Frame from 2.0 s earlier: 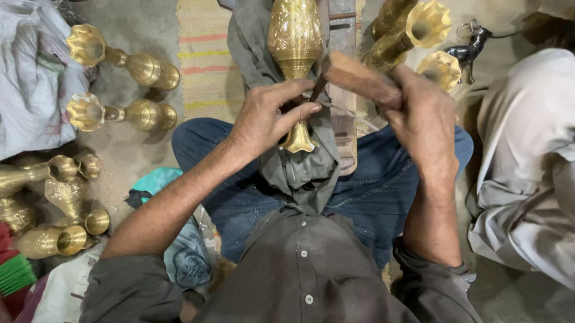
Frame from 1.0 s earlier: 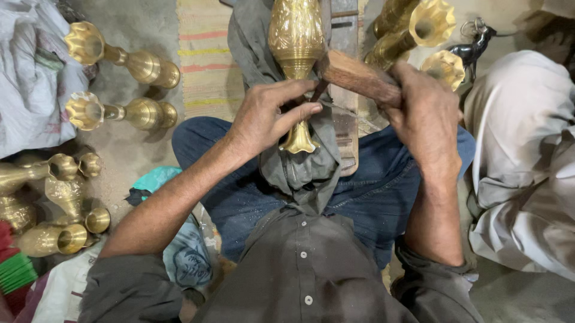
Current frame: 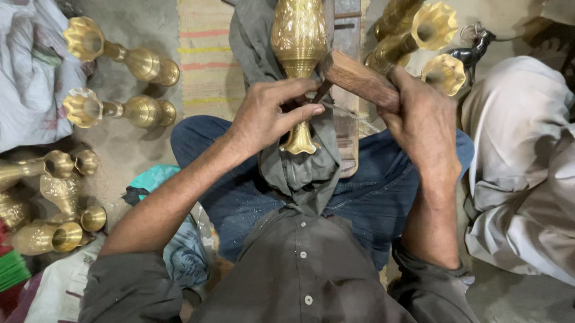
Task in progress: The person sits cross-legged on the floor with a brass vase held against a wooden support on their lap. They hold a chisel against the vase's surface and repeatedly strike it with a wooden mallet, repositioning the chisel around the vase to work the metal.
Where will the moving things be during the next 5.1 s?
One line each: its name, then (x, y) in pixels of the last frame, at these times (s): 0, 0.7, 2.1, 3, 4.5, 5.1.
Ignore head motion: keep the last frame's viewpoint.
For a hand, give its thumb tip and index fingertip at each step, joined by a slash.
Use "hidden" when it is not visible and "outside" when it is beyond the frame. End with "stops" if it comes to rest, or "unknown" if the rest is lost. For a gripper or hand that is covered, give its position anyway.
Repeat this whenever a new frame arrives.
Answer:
right hand: (383, 109)/(396, 86) (373, 114)/(385, 92) (382, 123)/(390, 96) (381, 119)/(392, 97) (385, 114)/(396, 83) (383, 113)/(396, 89)

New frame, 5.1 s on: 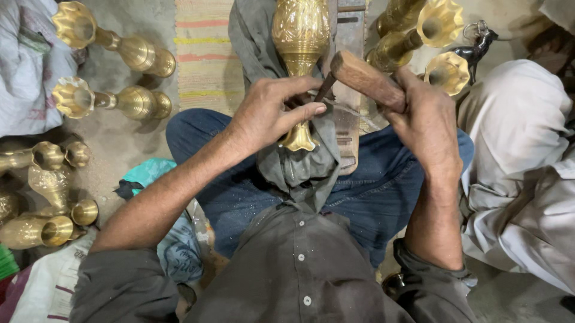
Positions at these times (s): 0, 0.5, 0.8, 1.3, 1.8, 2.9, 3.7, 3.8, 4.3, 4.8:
wooden mallet: (379, 87) (384, 82) (403, 59) (394, 68) (383, 83) (382, 79) (392, 49) (385, 75) (389, 53) (387, 51)
right hand: (382, 110)/(397, 87) (388, 108)/(398, 77) (387, 92)/(411, 62) (396, 106)/(405, 65) (396, 113)/(403, 86) (389, 99)/(398, 81) (392, 95)/(399, 60) (394, 95)/(403, 67) (385, 83)/(403, 61) (390, 82)/(396, 50)

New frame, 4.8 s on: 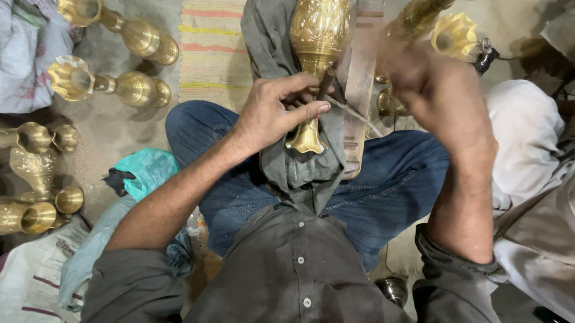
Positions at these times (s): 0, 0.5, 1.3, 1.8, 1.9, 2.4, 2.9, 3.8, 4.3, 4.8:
wooden mallet: (397, 59) (393, 69) (404, 35) (404, 28) (400, 58) (394, 32) (330, 162) (393, 63) (399, 46) (399, 46)
small metal chisel: (324, 87) (320, 87) (318, 86) (315, 86) (316, 85) (315, 84) (231, 95) (315, 87) stops
left hand: (323, 110)/(323, 88) (320, 107)/(319, 82) (320, 106)/(322, 87) (318, 105)/(322, 83) (319, 104)/(318, 84) (319, 105)/(320, 86) (240, 96)/(236, 83) (319, 106)/(313, 77) stops
right hand: (397, 91)/(406, 59) (403, 88)/(412, 63) (401, 66)/(418, 36) (399, 63)/(414, 23) (401, 67)/(408, 43) (398, 59)/(409, 32) (333, 170)/(328, 145) (394, 91)/(410, 58) (393, 58)/(413, 41) (393, 85)/(408, 54)

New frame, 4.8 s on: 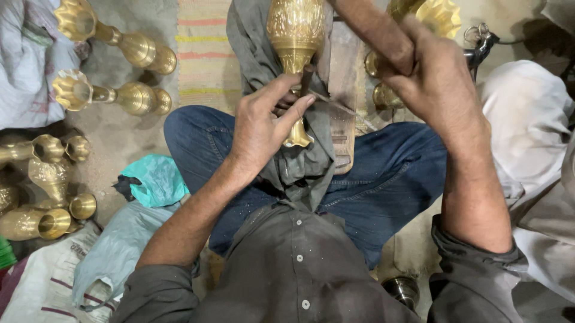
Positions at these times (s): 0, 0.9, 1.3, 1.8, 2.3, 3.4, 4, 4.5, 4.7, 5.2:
wooden mallet: (385, 38) (374, 47) (374, 60) (372, 49) (382, 32) (374, 35) (372, 60) (364, 47) (365, 57) (374, 32)
left hand: (310, 103)/(299, 77) (309, 101)/(298, 76) (311, 106)/(299, 91) (309, 105)/(301, 83) (309, 103)/(301, 79) (309, 105)/(301, 83) stops
right hand: (383, 77)/(394, 44) (378, 70)/(394, 45) (377, 73)/(390, 42) (379, 71)/(394, 45) (385, 63)/(393, 29) (375, 74)/(382, 45) (375, 69)/(382, 39) (374, 67)/(382, 41) (373, 71)/(381, 38) (371, 71)/(386, 37)

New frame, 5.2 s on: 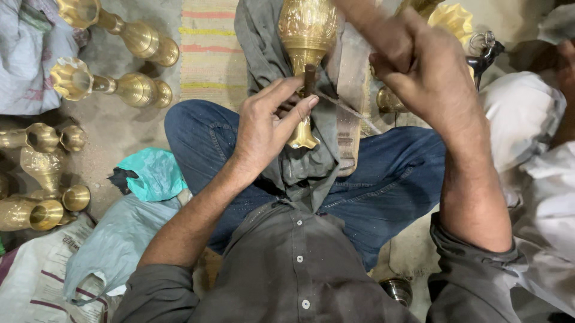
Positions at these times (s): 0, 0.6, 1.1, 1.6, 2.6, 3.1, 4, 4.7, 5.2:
wooden mallet: (385, 34) (372, 54) (380, 34) (371, 64) (368, 51) (378, 31) (372, 41) (370, 49) (394, 149)
small metal chisel: (309, 83) (309, 84) (310, 86) (309, 87) (305, 84) (306, 85) (304, 86) (305, 86) (203, 98)
left hand: (313, 105)/(304, 84) (314, 107)/(306, 84) (315, 105)/(306, 85) (314, 105)/(304, 90) (311, 107)/(306, 84) (312, 107)/(305, 87) (309, 106)/(304, 86) (312, 106)/(303, 85) (214, 102)/(209, 91)
right hand: (379, 73)/(397, 40) (384, 71)/(391, 40) (376, 72)/(387, 51) (380, 77)/(389, 48) (369, 72)/(382, 48) (378, 75)/(384, 42) (378, 69)/(393, 42) (380, 65)/(391, 37) (380, 172)/(393, 158)

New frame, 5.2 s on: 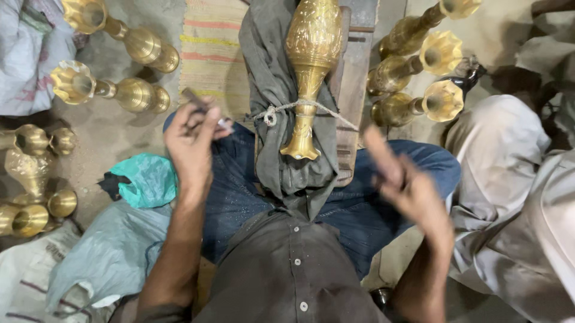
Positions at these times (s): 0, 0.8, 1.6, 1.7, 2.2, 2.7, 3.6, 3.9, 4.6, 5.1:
wooden mallet: (386, 161) (335, 234) (335, 234) (335, 234) (348, 232) (373, 108) (405, 75) (394, 73) (388, 66) (401, 79)
small metal chisel: (203, 106) (246, 136) (270, 100) (278, 97) (302, 101) (294, 98) (298, 102) stops
engraved brass vase: (313, 57) (315, 43) (311, 53) stops
left hand: (214, 111)/(209, 99) (253, 138)/(251, 126) (281, 109)/(278, 90) (288, 109)/(285, 89) (309, 111)/(300, 88) (304, 109)/(292, 87) (306, 113)/(295, 92) (307, 112)/(295, 93) (305, 112)/(295, 89) (307, 111)/(300, 90)
right hand: (373, 183)/(385, 170) (310, 150)/(308, 140) (317, 171)/(327, 160) (328, 188)/(343, 181) (351, 242)/(354, 213) (369, 122)/(372, 75) (381, 71)/(394, 51) (383, 77)/(395, 54) stops

